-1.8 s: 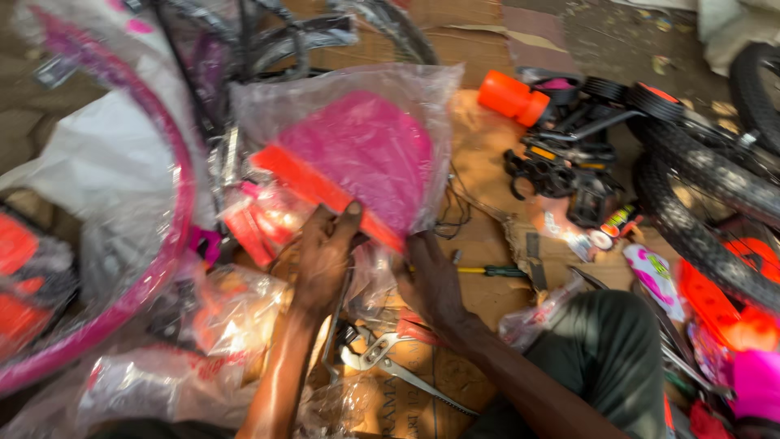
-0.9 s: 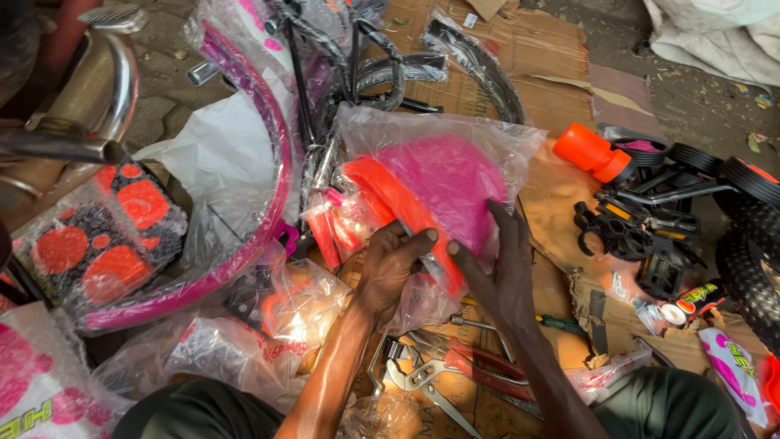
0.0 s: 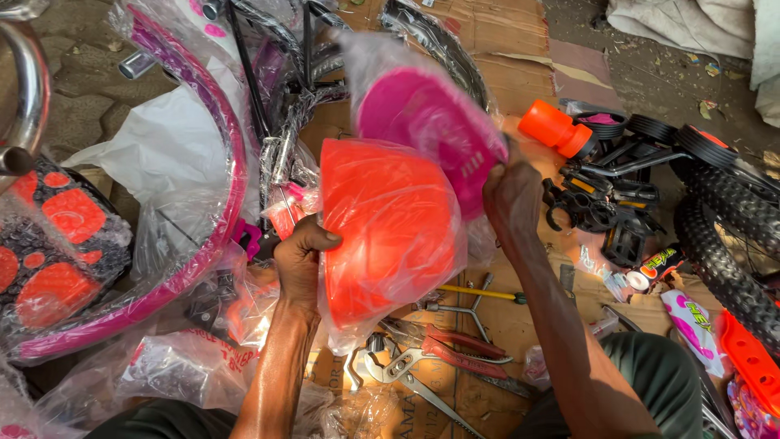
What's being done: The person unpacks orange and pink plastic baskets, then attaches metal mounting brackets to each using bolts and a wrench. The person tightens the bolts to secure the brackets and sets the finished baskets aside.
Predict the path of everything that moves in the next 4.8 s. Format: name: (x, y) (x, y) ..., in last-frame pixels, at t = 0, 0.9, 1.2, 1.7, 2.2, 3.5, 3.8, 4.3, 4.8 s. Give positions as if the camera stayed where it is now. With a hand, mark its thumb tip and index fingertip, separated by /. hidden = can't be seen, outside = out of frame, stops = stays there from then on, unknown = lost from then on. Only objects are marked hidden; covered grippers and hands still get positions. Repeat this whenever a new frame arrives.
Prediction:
orange plastic basket: (385, 227) (386, 224) (384, 220) (414, 190) (405, 177) (370, 258) (414, 216) (415, 182) (411, 180)
pink basket in clear plastic wrap: (429, 128) (453, 92) stops
clear plastic bag: (390, 250) (390, 246) (397, 245) (426, 184) (467, 80) (255, 265) (245, 285) (256, 315) (247, 359)
left hand: (327, 236)/(327, 236) (342, 221)/(348, 214) (340, 197)/(360, 194) (300, 195)/(356, 194) (348, 208)/(338, 171) (245, 303)/(257, 277) (231, 329)/(214, 303) (298, 365)/(288, 364) (299, 407)/(293, 391)
right hand: (501, 164)/(499, 140) (434, 231)/(437, 200) (450, 224)/(454, 220) (487, 32)/(484, 68) outside (392, 292)/(410, 225) (427, 266)/(456, 232) (433, 230)/(449, 213) (446, 227)/(460, 194)

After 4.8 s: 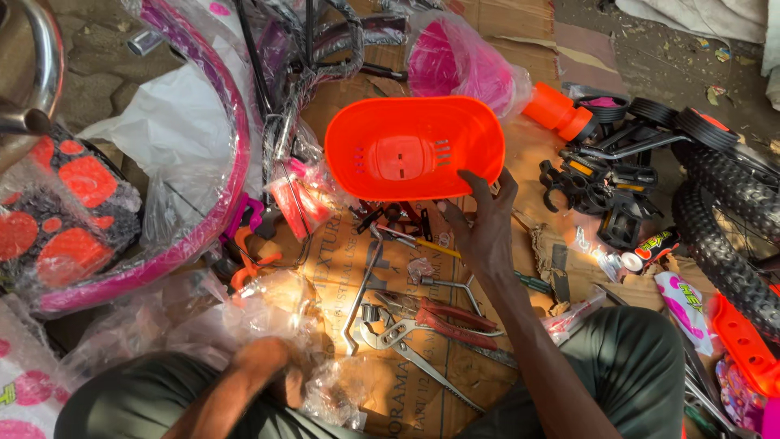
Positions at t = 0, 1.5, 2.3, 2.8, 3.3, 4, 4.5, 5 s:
orange plastic basket: (413, 149) (403, 141) (403, 141) (403, 141) (403, 141) (401, 181) (355, 199) (353, 207)
clear plastic bag: (250, 323) (165, 322) stops
small silver bolt: hidden (368, 231) (374, 229) (373, 234) (379, 241) (392, 230) (401, 238) hidden
left hand: (298, 373)/(293, 359) (364, 234)/(367, 222) (370, 231)/(369, 234) (371, 230)/(371, 229) (375, 237)/(370, 242) (383, 237)/(381, 224) (393, 242)/(390, 237) (402, 267)/(396, 235)
right hand: (447, 204)/(463, 172) (396, 225)/(398, 222) (387, 246)/(393, 238) (385, 240)/(379, 227) (387, 241)/(378, 240) (454, 204)/(450, 207) (426, 222)/(420, 230) (424, 220)/(421, 229)

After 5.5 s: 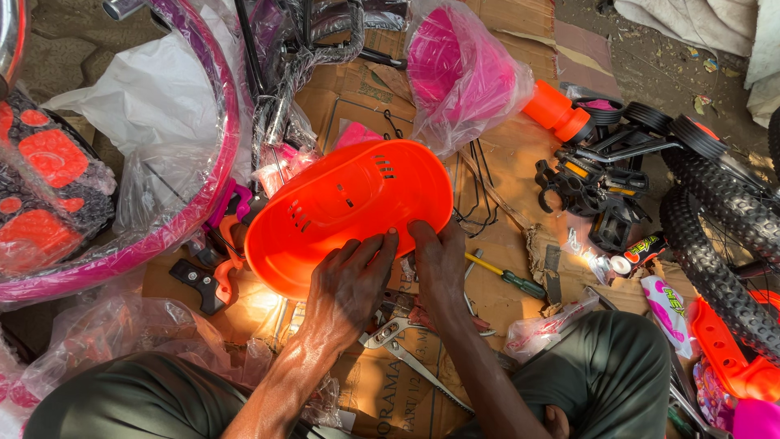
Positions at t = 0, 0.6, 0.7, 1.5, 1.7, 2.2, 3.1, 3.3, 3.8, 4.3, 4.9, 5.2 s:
orange plastic basket: (349, 210) (351, 210) (350, 210) (346, 218) (336, 209) (315, 187) (323, 187) (322, 187) (330, 183) (323, 186) (323, 187) (314, 187)
left hand: (382, 269)/(388, 232) (374, 278)/(383, 231) (374, 277)/(383, 231) (371, 283)/(379, 235) (370, 278)/(376, 228) (349, 248)/(359, 211) (350, 242)/(361, 220) (349, 239)/(358, 217) (351, 244)/(362, 221) (355, 246)/(354, 225) (356, 248)/(341, 171) (355, 249)/(345, 179)
right hand: (415, 225)/(411, 234) (415, 224)/(414, 231) (415, 225)/(413, 232) (409, 223)/(404, 235) (421, 231)/(451, 204) (380, 239)/(367, 204) (380, 240)/(374, 218) (383, 239)/(377, 220) (387, 241)/(380, 224) (379, 244)/(378, 227) (376, 240)/(371, 226) (372, 241)/(350, 223)

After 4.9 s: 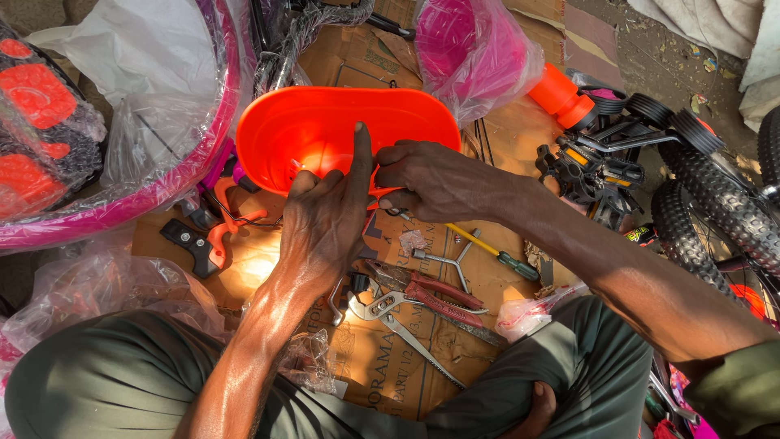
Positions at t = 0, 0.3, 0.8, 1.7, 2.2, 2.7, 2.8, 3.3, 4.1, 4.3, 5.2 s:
orange plastic basket: (346, 139) (340, 138) (339, 137) (283, 122) (279, 110) (292, 123) (289, 119) (324, 134) (331, 124) (334, 125) (333, 132)
small silver bolt: hidden hidden hidden (247, 116) (234, 92) (275, 119) (269, 118) (355, 150) (356, 138) stops
left hand: (364, 216)/(354, 133) (363, 218)/(359, 141) (355, 223)/(360, 149) (257, 138)/(255, 108) (240, 115)/(227, 95) (270, 125)/(248, 90) (264, 122)/(211, 77) (390, 204)/(397, 188) (387, 204)/(392, 195) (383, 202)/(389, 194) (245, 192)/(239, 229)
right hand: (385, 210)/(380, 196) (381, 211)/(359, 190) (389, 212)/(364, 196) (394, 254)/(386, 242) (380, 156)/(375, 150) (380, 155)/(380, 144) (398, 163)/(387, 156) (412, 199)/(404, 193) (415, 209)/(411, 196) (396, 229)/(387, 202) (381, 242)/(376, 233)

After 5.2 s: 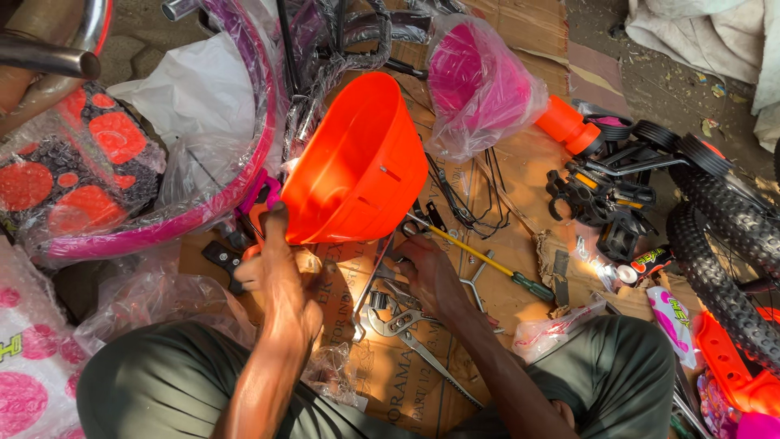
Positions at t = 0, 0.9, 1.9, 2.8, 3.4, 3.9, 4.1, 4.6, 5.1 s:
orange plastic basket: (356, 163) (394, 191) (386, 195) (389, 193) (377, 193) (382, 186) (380, 181) (389, 181) (374, 165)
small silver bolt: (381, 168) hidden hidden hidden hidden hidden hidden (404, 225) hidden
small silver bolt: hidden hidden hidden hidden hidden hidden hidden (375, 223) (426, 202)
left hand: (278, 218)/(270, 252) (339, 212)/(338, 190) (336, 224)/(341, 216) (334, 221)/(331, 222) (361, 243)/(349, 245) (359, 240)/(344, 235) (355, 235)/(345, 231) (343, 212)/(354, 212) (410, 239)/(408, 188)
right hand: (400, 264)/(395, 256) (382, 243)/(378, 233) (363, 239)/(363, 231) (357, 244)/(362, 235) (362, 246)/(367, 238) (358, 242)/(366, 228) (355, 247)/(364, 227) (425, 261)/(421, 225) (462, 187)/(431, 175)

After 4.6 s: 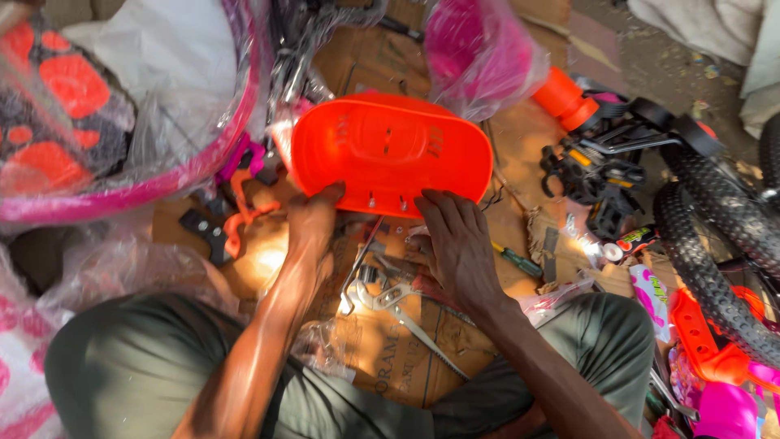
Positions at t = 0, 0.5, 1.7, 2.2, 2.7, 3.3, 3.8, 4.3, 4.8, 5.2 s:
orange plastic basket: (390, 156) (379, 137) (366, 192) (359, 192) (357, 190) (358, 181) (359, 180) (367, 177) (310, 122) (332, 128)
black metal mounting bracket with ring: hidden hidden (445, 199) (416, 202) (414, 196) (374, 188) (369, 187) (371, 180) (334, 124) (395, 171)
small silver bolt: (403, 204) hidden (352, 167) (346, 173) (351, 166) (358, 168) (355, 166) (358, 162) (307, 104) (369, 147)
small silver bolt: (372, 200) (433, 181) (350, 206) (348, 212) (353, 206) (358, 206) (354, 206) (337, 180) (317, 151) hidden
left hand: (338, 187)/(350, 187) (414, 220)/(415, 165) (332, 143)/(353, 159) (326, 145)/(350, 173) (336, 140)/(335, 184) (341, 138)/(348, 182) (340, 137)/(352, 183) (357, 175)/(346, 185) (311, 119)/(314, 128) (368, 163)/(367, 160)
right hand: (424, 243)/(422, 205) (473, 167)/(441, 152) (448, 214)/(451, 197) (405, 204)/(406, 207) (407, 191)/(418, 183) (386, 184)/(398, 161) (380, 184)/(389, 170) (375, 182)/(386, 167) (417, 229)/(419, 221) (424, 207)/(421, 197)

